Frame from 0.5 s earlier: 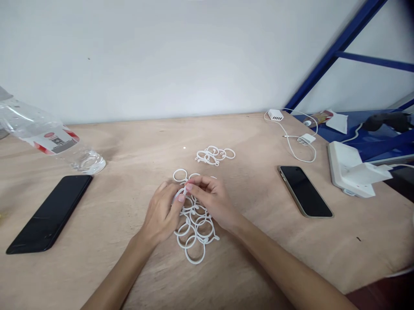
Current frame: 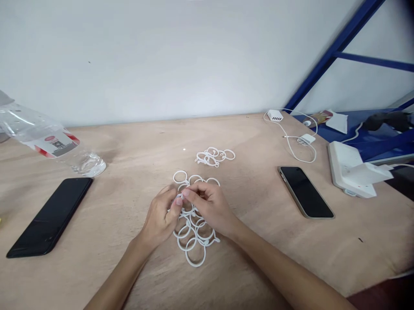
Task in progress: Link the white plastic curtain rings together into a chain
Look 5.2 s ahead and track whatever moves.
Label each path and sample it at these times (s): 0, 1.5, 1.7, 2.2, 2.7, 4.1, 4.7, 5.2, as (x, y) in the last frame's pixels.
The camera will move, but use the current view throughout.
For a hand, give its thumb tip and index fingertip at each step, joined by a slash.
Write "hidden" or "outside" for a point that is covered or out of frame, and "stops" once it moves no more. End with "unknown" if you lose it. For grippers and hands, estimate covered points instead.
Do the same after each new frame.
white plastic curtain ring: hidden (202, 157) (202, 157) (202, 157) (202, 155) (179, 202) (180, 201) (176, 204)
left hand: (182, 195)/(177, 209) (192, 202)/(190, 197) (186, 200)/(182, 206) (186, 200)/(182, 207) (194, 205)/(191, 195) (188, 196)/(182, 208) (176, 196)/(182, 209) (184, 200)/(181, 210)
right hand: (182, 191)/(183, 201) (191, 191)/(190, 186) (190, 192)/(189, 184) (185, 191)/(186, 198) (206, 160)/(208, 161) (189, 197)/(184, 196) (186, 203)/(179, 197) (184, 198)/(181, 201)

